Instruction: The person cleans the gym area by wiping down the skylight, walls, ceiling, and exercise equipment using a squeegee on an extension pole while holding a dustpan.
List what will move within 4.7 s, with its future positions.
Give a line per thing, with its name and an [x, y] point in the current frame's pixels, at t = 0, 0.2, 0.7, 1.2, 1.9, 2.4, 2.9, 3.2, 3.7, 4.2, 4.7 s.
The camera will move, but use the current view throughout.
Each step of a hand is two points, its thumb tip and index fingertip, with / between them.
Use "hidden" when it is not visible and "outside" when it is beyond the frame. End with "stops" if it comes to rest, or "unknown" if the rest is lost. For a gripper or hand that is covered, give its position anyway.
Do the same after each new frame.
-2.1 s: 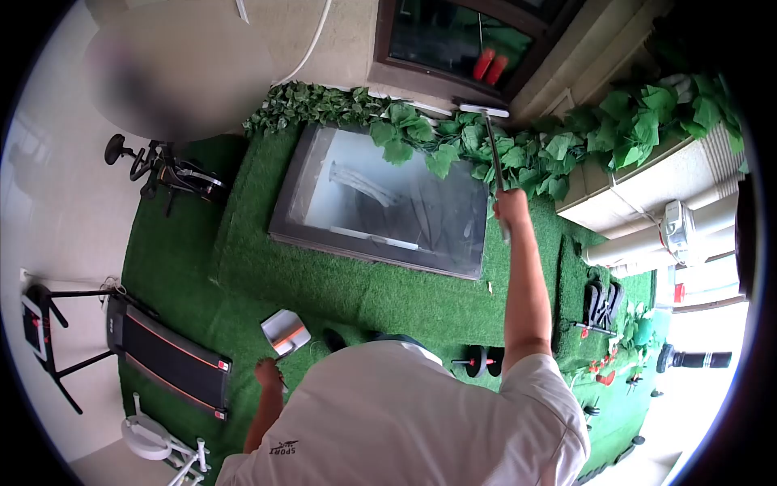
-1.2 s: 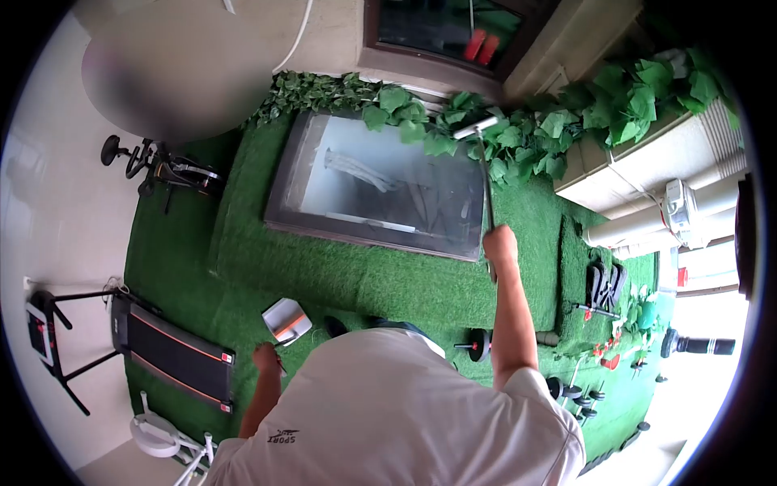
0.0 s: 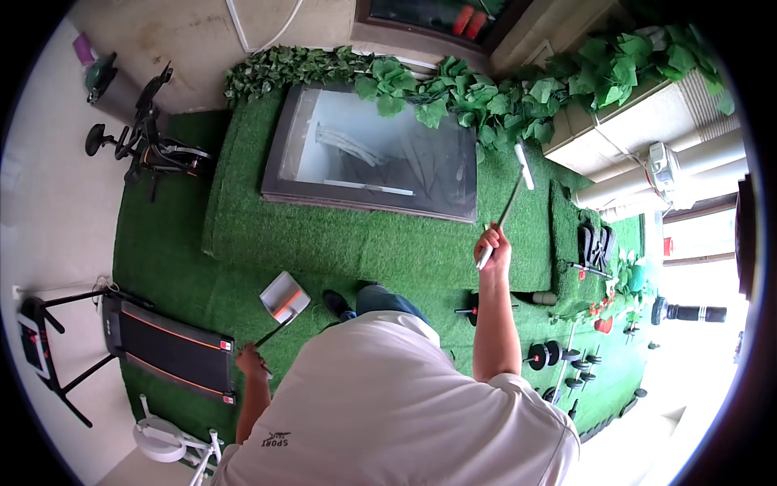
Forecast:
long-handled broom with white head: [510, 202] [464, 173] [460, 171] [438, 156] [526, 235] [457, 267] [464, 244] [454, 236] [448, 212] [460, 256] [337, 215]
gray long-handled dustpan with orange strip: [285, 299] [285, 298] [287, 293] [288, 285] [274, 286] [266, 281] [264, 278] [259, 276] [264, 279] [251, 282] [237, 293]
left hand: [252, 341]/[253, 347] [251, 343]/[253, 348] [252, 334]/[252, 338] [251, 329]/[251, 331] [234, 319]/[236, 322] [230, 325]/[231, 327] [233, 320]/[233, 325] [234, 325]/[234, 327] [233, 320]/[235, 325] [228, 323]/[230, 326] [224, 332]/[225, 333]
right hand: [500, 223]/[497, 221] [449, 194]/[448, 192] [470, 210]/[467, 211] [440, 212]/[443, 204] [519, 260]/[513, 259] [466, 323]/[461, 335] [473, 293]/[475, 303] [487, 295]/[492, 308] [479, 253]/[487, 265] [495, 309]/[503, 322] [391, 255]/[409, 265]

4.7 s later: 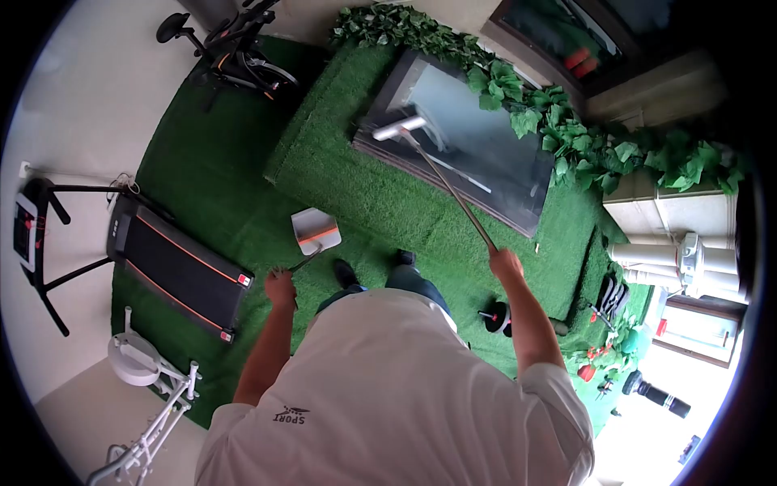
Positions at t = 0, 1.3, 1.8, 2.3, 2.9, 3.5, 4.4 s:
long-handled broom with white head: [449, 188] [506, 182] [325, 72] [448, 68] [313, 29] [337, 24] [386, 59]
gray long-handled dustpan with orange strip: [316, 231] [310, 218] [261, 220] [214, 197] [217, 153] [205, 148] [196, 145]
left hand: [286, 269]/[285, 270] [265, 262]/[263, 260] [219, 279]/[218, 278] [184, 247]/[183, 247] [172, 201]/[171, 203] [166, 189]/[166, 189] [157, 182]/[157, 183]
right hand: [491, 243]/[498, 256] [496, 208]/[483, 220] [344, 90]/[342, 104] [417, 70]/[418, 72] [333, 52]/[337, 64] [325, 47]/[322, 51] [338, 90]/[342, 94]

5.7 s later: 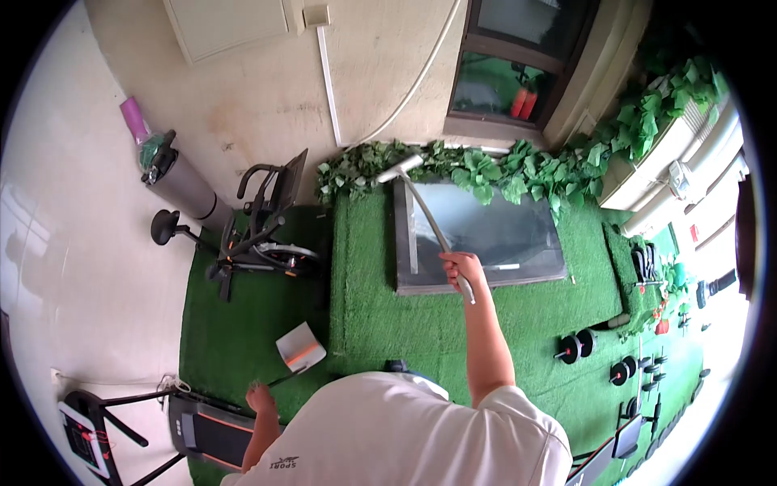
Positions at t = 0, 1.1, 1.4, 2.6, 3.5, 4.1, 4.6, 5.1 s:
long-handled broom with white head: [430, 220] outside outside [363, 69] [249, 21] [264, 118] [350, 126] [322, 78]
gray long-handled dustpan with orange strip: [300, 349] [306, 354] [305, 359] [289, 363] [280, 365] [271, 366] [280, 368] [271, 372]
left hand: [261, 382]/[264, 384] [280, 375]/[269, 369] [282, 375]/[264, 365] [265, 392]/[268, 394] [259, 381]/[262, 381] [260, 388]/[261, 390] [267, 394]/[267, 397] [248, 391]/[248, 395]
right hand: [446, 250]/[449, 260] [594, 60]/[579, 51] outside [379, 126]/[378, 136] [281, 92]/[278, 111] [293, 182]/[290, 200] [365, 172]/[364, 191] [330, 128]/[325, 144]

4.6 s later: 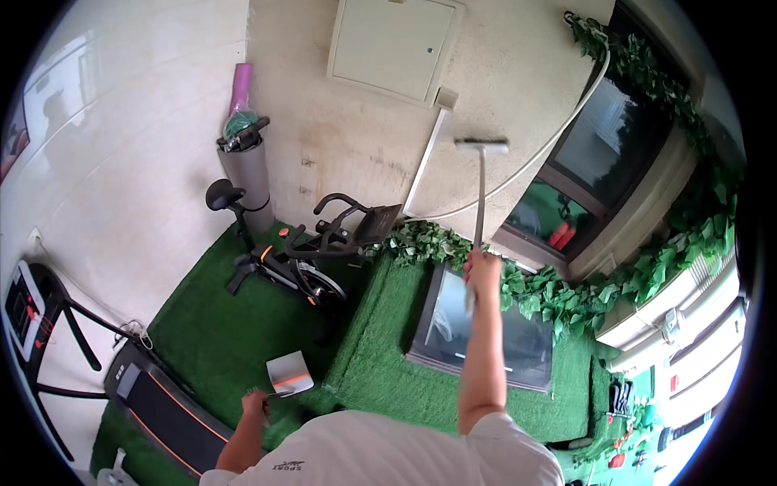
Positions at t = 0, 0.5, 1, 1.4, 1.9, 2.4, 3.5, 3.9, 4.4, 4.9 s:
long-handled broom with white head: [481, 209] [483, 170] [464, 162] [381, 182] [237, 157] [340, 189] [226, 19] [233, 156] [187, 82] [198, 179]
gray long-handled dustpan with orange strip: [289, 374] [280, 374] [238, 341] [207, 327] [199, 318] [195, 297] [173, 268] stops
left hand: [263, 392]/[262, 395] [247, 381]/[246, 384] [212, 351]/[209, 354] [184, 333]/[183, 335] [176, 326]/[175, 328] [167, 302]/[166, 304] [157, 273]/[158, 275] [157, 270]/[159, 273] stops
right hand: [477, 244]/[469, 257] [474, 205]/[463, 213] [442, 212]/[440, 223] [357, 218]/[352, 225] [241, 212]/[246, 211] [308, 218]/[309, 218] [224, 45]/[221, 51] [224, 176]/[218, 184] [184, 107]/[181, 118] [202, 191]/[199, 199]

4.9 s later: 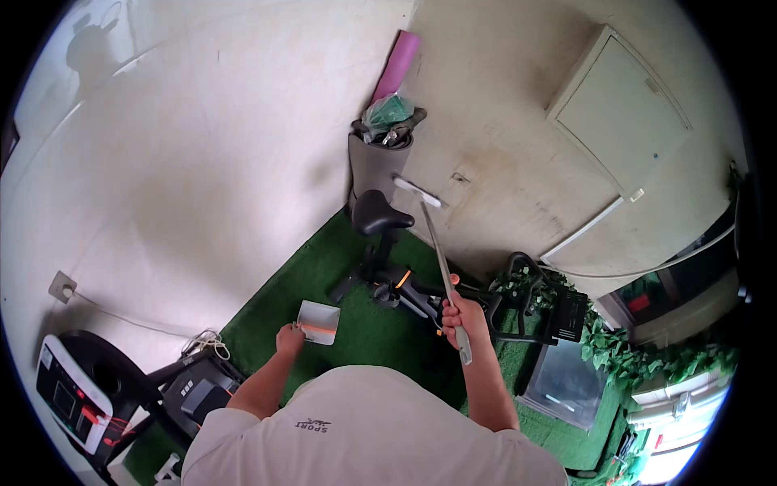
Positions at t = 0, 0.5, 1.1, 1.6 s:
long-handled broom with white head: [441, 261] [506, 174] [343, 219] [343, 193]
gray long-handled dustpan with orange strip: [318, 323] [333, 329] [307, 326] [299, 325]
left hand: [299, 324]/[296, 327] [307, 340]/[306, 340] [284, 346]/[283, 347] [275, 332]/[271, 334]
right hand: [455, 288]/[449, 300] [503, 221]/[487, 234] [345, 248]/[343, 264] [344, 207]/[344, 218]

